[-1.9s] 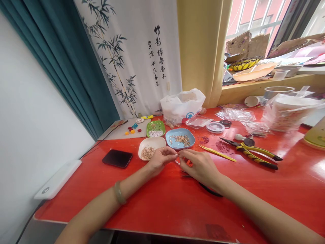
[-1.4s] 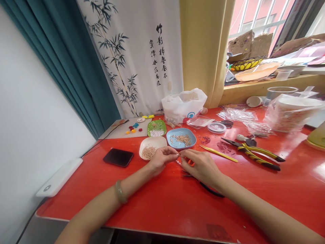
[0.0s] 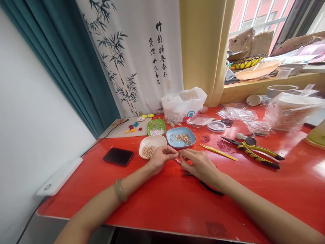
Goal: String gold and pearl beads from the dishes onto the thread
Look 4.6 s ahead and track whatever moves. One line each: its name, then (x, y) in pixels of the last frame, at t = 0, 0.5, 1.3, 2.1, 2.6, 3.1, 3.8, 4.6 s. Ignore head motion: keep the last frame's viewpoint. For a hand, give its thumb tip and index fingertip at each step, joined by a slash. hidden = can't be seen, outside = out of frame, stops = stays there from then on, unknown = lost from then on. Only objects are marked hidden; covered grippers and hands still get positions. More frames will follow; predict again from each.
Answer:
thread strung with pearl and gold beads: (178, 161) (178, 161) (182, 165) (179, 155) (177, 150) (175, 147) (181, 153) (174, 153)
left hand: (178, 156)/(176, 154) (178, 156)/(177, 155) (175, 150)/(174, 151) (180, 128)/(179, 130) (169, 119)/(169, 120) (176, 133)/(178, 137) (157, 139)/(158, 139) (155, 146)/(155, 147)
right hand: (183, 158)/(181, 162) (182, 158)/(179, 161) (179, 153)/(177, 158) (183, 134)/(179, 135) (176, 134)/(175, 136) (179, 125)/(179, 127) (187, 131)/(186, 130) (180, 140)/(181, 139)

